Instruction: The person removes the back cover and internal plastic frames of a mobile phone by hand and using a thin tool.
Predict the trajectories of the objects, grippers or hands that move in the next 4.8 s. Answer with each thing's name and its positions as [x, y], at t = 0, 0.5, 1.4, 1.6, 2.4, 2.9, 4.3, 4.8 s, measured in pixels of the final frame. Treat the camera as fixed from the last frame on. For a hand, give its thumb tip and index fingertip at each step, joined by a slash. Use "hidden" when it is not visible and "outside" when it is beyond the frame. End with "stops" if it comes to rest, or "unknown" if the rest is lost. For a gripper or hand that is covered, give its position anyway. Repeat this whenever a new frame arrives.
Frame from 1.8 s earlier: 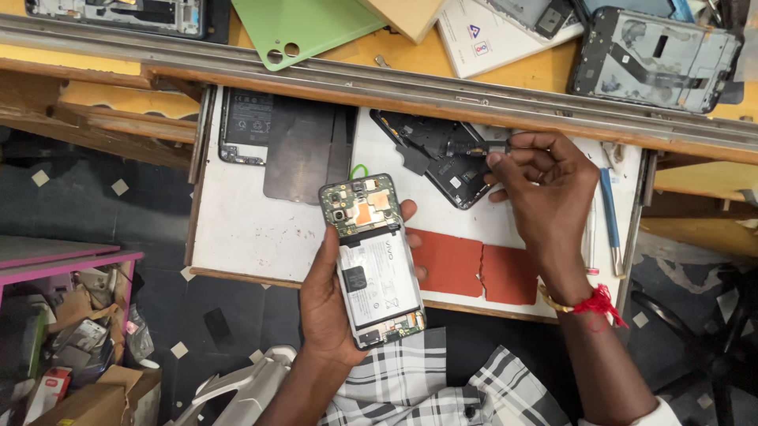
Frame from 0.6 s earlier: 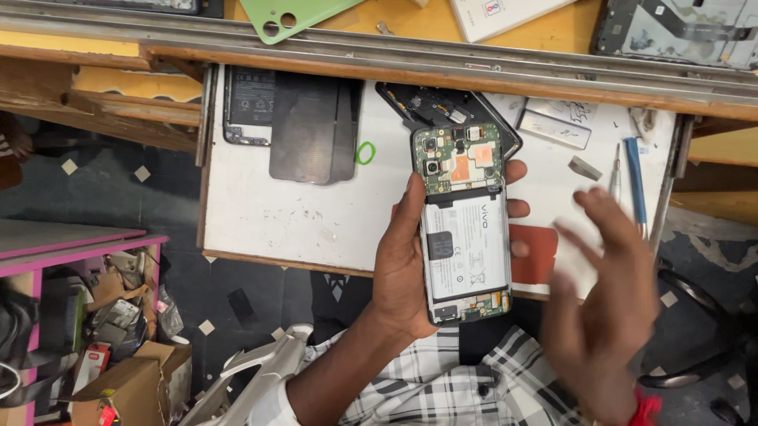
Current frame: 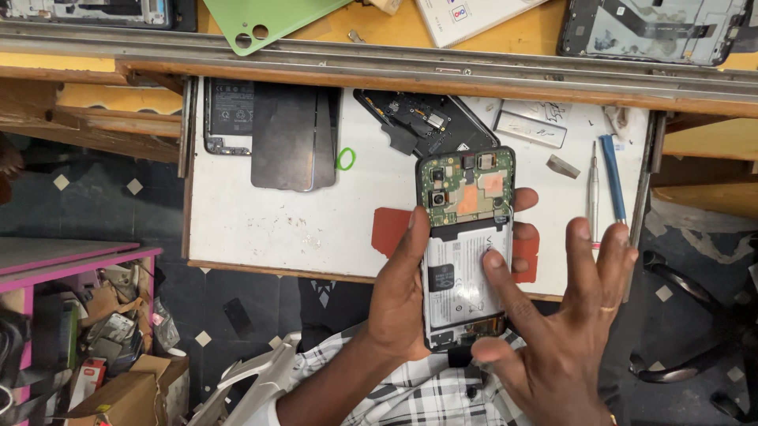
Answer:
opened Vivo phone: [467, 248] [470, 269] [479, 278] [477, 269] [477, 261] [539, 259] [479, 298] [503, 300]
left hand: [411, 204]/[492, 186] [410, 225]/[511, 207] [415, 224]/[516, 216] [420, 223]/[507, 204] [421, 236]/[494, 211] [363, 262]/[462, 224] [500, 296]/[498, 262] [524, 323]/[528, 260]
right hand: [480, 351]/[488, 266] [685, 293]/[698, 266] [676, 272]/[667, 240] [584, 287]/[596, 267] [493, 311]/[508, 272] [587, 272]/[606, 245] [523, 291]/[533, 271] [523, 312]/[541, 289]

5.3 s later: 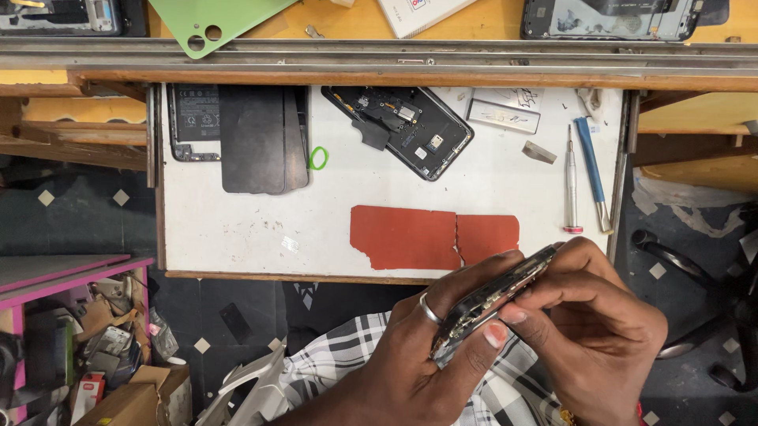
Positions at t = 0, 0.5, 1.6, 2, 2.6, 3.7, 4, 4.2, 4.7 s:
opened Vivo phone: [491, 304] [489, 305] [518, 312] [516, 313] [479, 295] [463, 304] [462, 305] [465, 303] [488, 250]
left hand: [499, 326]/[508, 261] [496, 326]/[506, 259] [504, 339]/[525, 298] [511, 340]/[529, 268] [492, 324]/[503, 265] [480, 304]/[482, 258] [479, 304]/[486, 251] [476, 296]/[488, 246] [500, 237]/[507, 202]
right hand: [506, 307]/[520, 292] [505, 308]/[520, 291] [526, 297]/[546, 292] [521, 300]/[541, 298] [505, 307]/[540, 282] [530, 292]/[546, 261] [548, 280]/[557, 267] [558, 277]/[552, 271] [497, 298]/[495, 274]

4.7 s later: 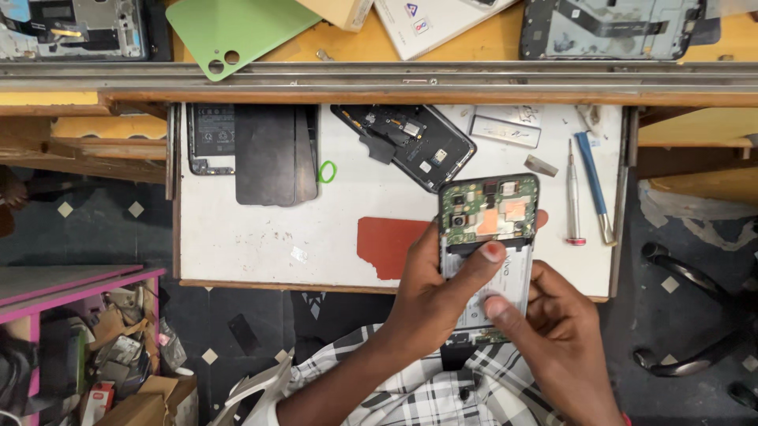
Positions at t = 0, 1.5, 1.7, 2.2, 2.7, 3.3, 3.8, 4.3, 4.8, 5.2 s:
opened Vivo phone: [487, 258] [510, 253] [507, 257] [505, 261] [508, 262] [509, 262] [500, 254] [501, 252] [497, 248] [489, 242]
left hand: [495, 245]/[503, 213] [488, 276]/[454, 214] [463, 266]/[447, 217] [481, 280]/[445, 216] [461, 269]/[442, 221] [491, 283]/[451, 222] [485, 258]/[457, 203] [486, 258]/[457, 198] [480, 254]/[453, 197] [468, 248]/[441, 199]
right hand: [497, 305]/[496, 282] [524, 301]/[528, 265] [521, 308]/[525, 274] [516, 314]/[526, 276] [520, 312]/[527, 279] [536, 307]/[519, 272] [546, 290]/[512, 259] [559, 291]/[517, 259] [564, 290]/[519, 255] [563, 296]/[516, 259]

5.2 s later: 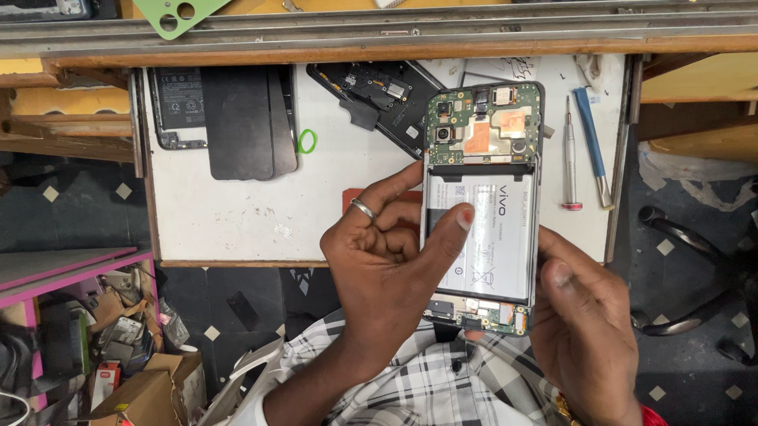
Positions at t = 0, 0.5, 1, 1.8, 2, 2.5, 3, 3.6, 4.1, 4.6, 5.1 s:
opened Vivo phone: [482, 208] [472, 200] [482, 240] [552, 302] [560, 297] [579, 291] [567, 285] [562, 286] [556, 285] [547, 282] [544, 278]
left hand: [459, 214]/[429, 162] [454, 215]/[413, 163] [463, 271]/[429, 240] [505, 228]/[502, 200] [511, 227]/[497, 201] [524, 227]/[510, 202] [520, 222]/[507, 204] [513, 225]/[498, 210] [506, 221]/[504, 210] [508, 226]/[498, 211] [494, 228]/[483, 213]
right hand: [563, 263]/[512, 226] [557, 263]/[500, 225] [555, 246]/[588, 215] [552, 253]/[574, 220] [544, 259]/[573, 226] [557, 267]/[589, 235] [549, 275]/[585, 244] [545, 271]/[579, 242] [537, 277]/[578, 258] [530, 274]/[570, 253] [529, 269]/[565, 245]

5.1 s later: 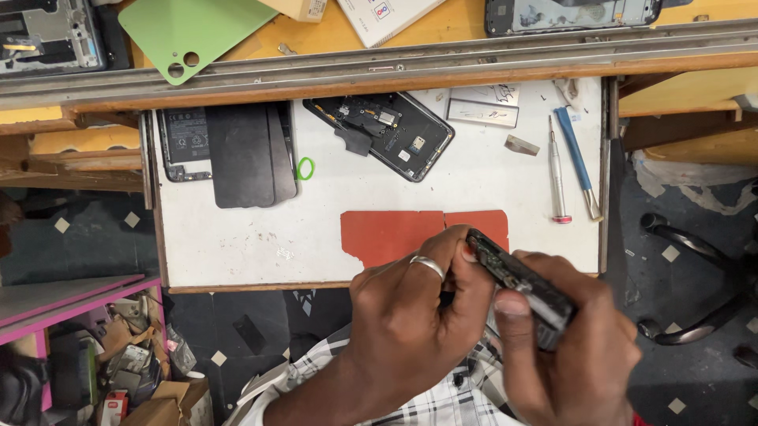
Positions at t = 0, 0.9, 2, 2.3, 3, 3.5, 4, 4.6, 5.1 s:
opened Vivo phone: [519, 296] [532, 309] [524, 326] [523, 329] [518, 328] [517, 330] [517, 330] [527, 318] [530, 328]
left hand: [469, 252]/[459, 238] [494, 289]/[474, 237] [479, 270]/[465, 244] [476, 269]/[465, 246] [465, 276]/[457, 249] [462, 275]/[455, 252] [457, 273]/[456, 256] [459, 278]/[452, 260] [517, 359]/[489, 315]
right hand: [507, 287]/[539, 263] [563, 263]/[550, 246] [534, 274]/[554, 236] [539, 285]/[556, 242] [530, 282]/[550, 240] [526, 285]/[551, 242] [525, 286]/[550, 240] [525, 297]/[555, 259] [580, 366]/[547, 294]

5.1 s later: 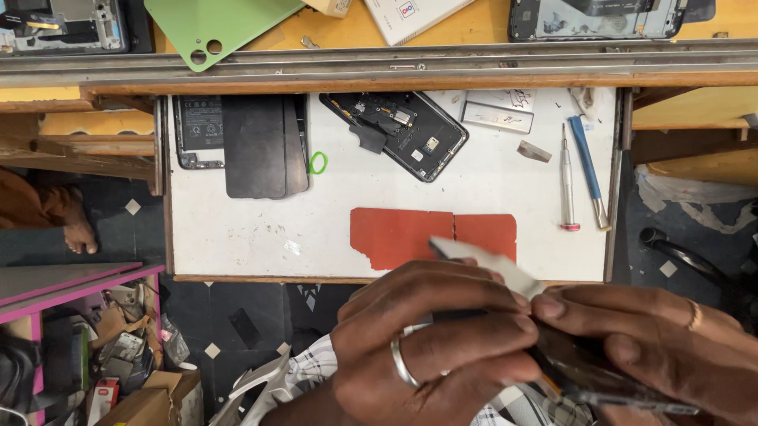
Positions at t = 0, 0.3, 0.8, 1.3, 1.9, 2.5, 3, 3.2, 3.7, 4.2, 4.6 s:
opened Vivo phone: [557, 337] [567, 291] [558, 290] [533, 277] [491, 225] [487, 227] [483, 224] [485, 228] [395, 198] [407, 211] [426, 188]
thin gray metal pry blade: [534, 151] [534, 151] [534, 151] [534, 151] [534, 151] [534, 151] [534, 151] [534, 151] [534, 151] [545, 147] [537, 175]
left hand: [550, 369]/[523, 322] [552, 384]/[552, 342] [559, 383]/[536, 321] [541, 337]/[549, 312] [512, 247]/[345, 175] [508, 234]/[496, 199] [486, 233]/[502, 194] [489, 235]/[506, 194] [321, 186]/[417, 147] [346, 193]/[435, 162] [421, 198]/[484, 168]
right hand: [601, 378]/[569, 303] [632, 357]/[593, 308] [646, 365]/[600, 315] [585, 313]/[640, 314] [549, 265]/[549, 230] [499, 290]/[508, 238] [508, 281]/[518, 230] [513, 281]/[520, 236] [640, 219]/[640, 221] [546, 163]/[557, 142] [536, 186]/[552, 171]

